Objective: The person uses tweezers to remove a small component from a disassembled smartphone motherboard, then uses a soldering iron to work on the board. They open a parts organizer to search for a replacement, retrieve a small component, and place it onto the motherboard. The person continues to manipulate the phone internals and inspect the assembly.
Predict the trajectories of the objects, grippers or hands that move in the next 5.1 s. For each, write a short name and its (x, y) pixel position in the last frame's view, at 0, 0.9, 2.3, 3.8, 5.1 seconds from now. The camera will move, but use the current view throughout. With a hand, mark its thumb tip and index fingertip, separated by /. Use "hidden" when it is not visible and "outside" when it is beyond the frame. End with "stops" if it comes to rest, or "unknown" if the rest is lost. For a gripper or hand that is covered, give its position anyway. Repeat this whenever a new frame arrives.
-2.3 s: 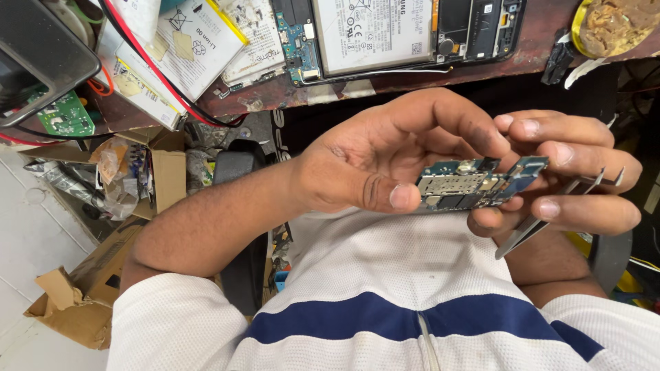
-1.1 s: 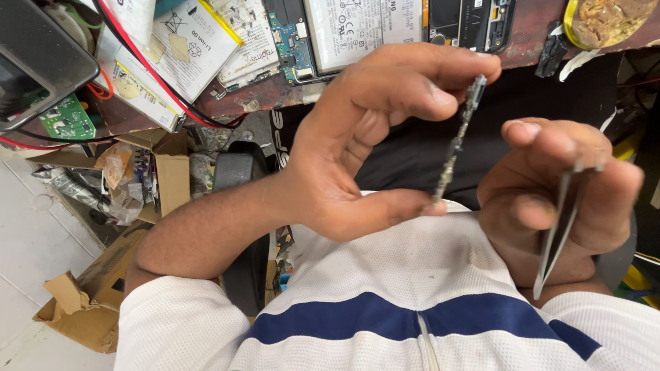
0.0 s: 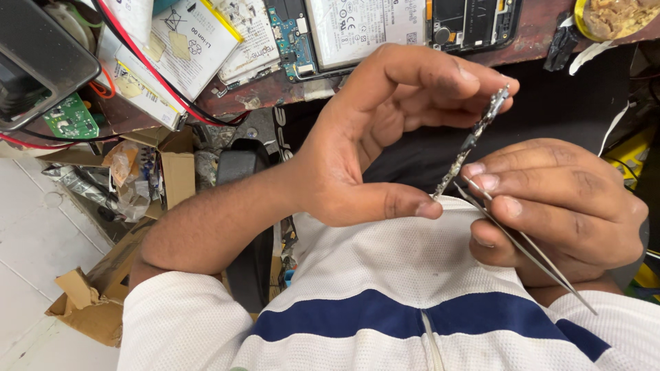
blue smartphone motherboard: (471, 142) (453, 111) (440, 104) (387, 102) (357, 23)
metal tweezers: (524, 244) (543, 239) (550, 241) outside outside
tiny board component: hidden (478, 165) (486, 143) hidden hidden
left hand: (437, 214)/(436, 107) (422, 154)/(435, 130) (423, 202)/(411, 84) (403, 184)/(339, 91) (391, 61)/outside
right hand: (467, 234)/(492, 204) (490, 211)/(511, 190) (493, 178)/(518, 179) outside outside

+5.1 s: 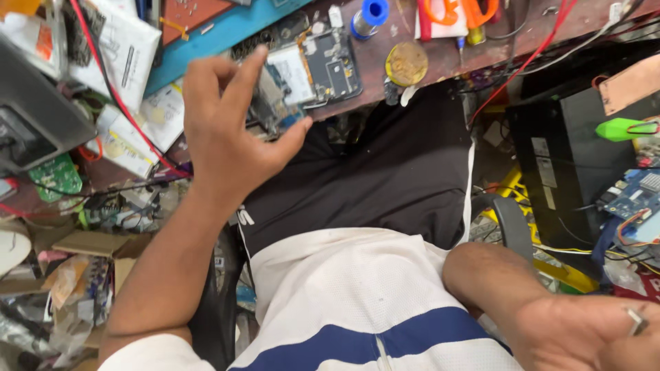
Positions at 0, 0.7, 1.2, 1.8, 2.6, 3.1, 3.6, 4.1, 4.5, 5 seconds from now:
blue smartphone motherboard: (272, 99) (287, 89) (292, 88) (285, 86) (285, 86) (285, 86) (285, 86) (285, 86) (288, 89) (290, 94)
metal tweezers: (636, 322) (552, 262) (495, 108) outside hidden hidden hidden hidden hidden hidden
black-handled soldering iron: hidden hidden hidden hidden hidden hidden hidden (405, 126) (390, 127) (390, 142)
left hand: (301, 121)/(260, 50) (306, 130)/(274, 51) (317, 135)/(278, 47) (317, 127)/(284, 64) (302, 103)/(304, 95) (284, 97)/(282, 94) (264, 99)/(257, 70) (318, 134)/(275, 46) (307, 138)/(273, 63) (300, 145)/(275, 71)
right hand: outside (611, 344)/(568, 344) (538, 78)/(511, 89) outside unknown

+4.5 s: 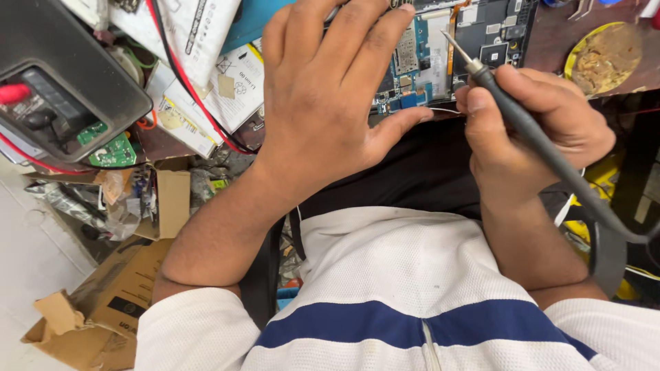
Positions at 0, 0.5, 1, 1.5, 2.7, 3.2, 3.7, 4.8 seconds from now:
blue smartphone motherboard: (405, 59) (406, 66) (408, 68) (410, 70) (407, 69) (408, 70) (398, 86) (403, 88)
black-handled soldering iron: (528, 129) (521, 149) (527, 145) (526, 143) (522, 138) (521, 139) (509, 156) (485, 159)
left hand: (407, 122)/(396, 17) (396, 129)/(396, 32) (395, 129)/(402, 37) (394, 130)/(400, 41) (388, 127)/(391, 42) (387, 128)/(391, 43) (373, 122)/(389, 52) (377, 117)/(389, 58)
right hand: (479, 89)/(500, 78) (478, 94)/(491, 103) (488, 95)/(495, 101) (490, 91)/(493, 103) (495, 92)/(505, 98) (493, 96)/(510, 100) (464, 118)/(496, 113) (426, 109)/(451, 116)

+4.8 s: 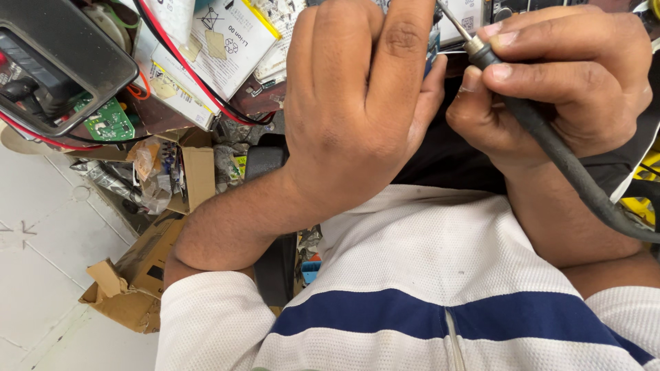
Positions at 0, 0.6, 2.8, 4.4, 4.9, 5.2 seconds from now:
left hand: (400, 77)/outside (400, 74)/outside (372, 165)/(360, 155) (291, 242)/(261, 237) (296, 285)/(287, 267) (271, 235)/(280, 229)
right hand: (462, 65)/(495, 71) (466, 63)/(495, 69) (337, 146)/(319, 140) (210, 67)/(191, 33) unknown

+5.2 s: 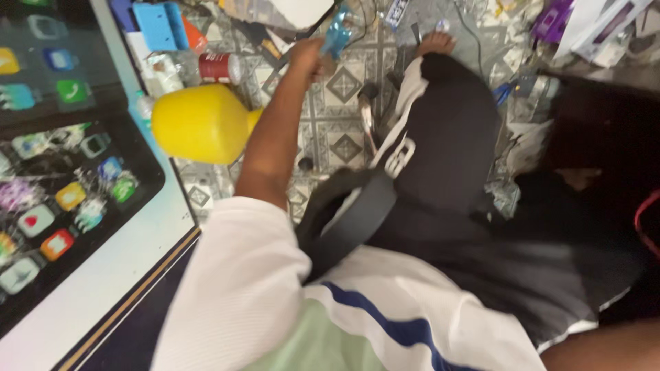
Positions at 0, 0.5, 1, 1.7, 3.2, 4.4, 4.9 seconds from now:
clear plastic parts organizer: hidden (261, 10) (256, 2) outside outside (478, 336) outside
left hand: (327, 21)/(328, 34) (274, 11)/(278, 7) outside (594, 50)/outside (557, 341)/(528, 302) (611, 308)/(603, 294) (582, 271)/(566, 259)

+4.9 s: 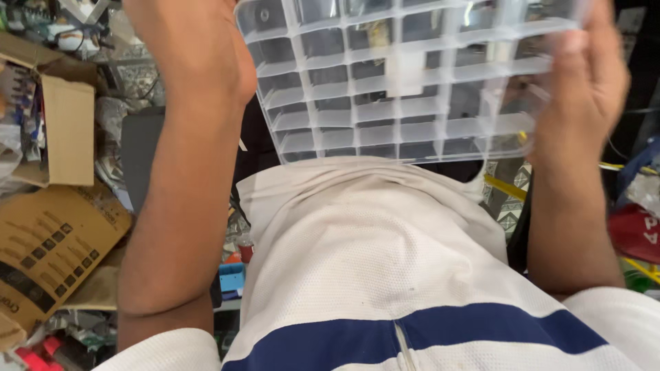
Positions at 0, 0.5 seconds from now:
clear plastic parts organizer: (402, 77) (375, 35)
right hand: (559, 44)/(559, 6) (534, 17)/outside

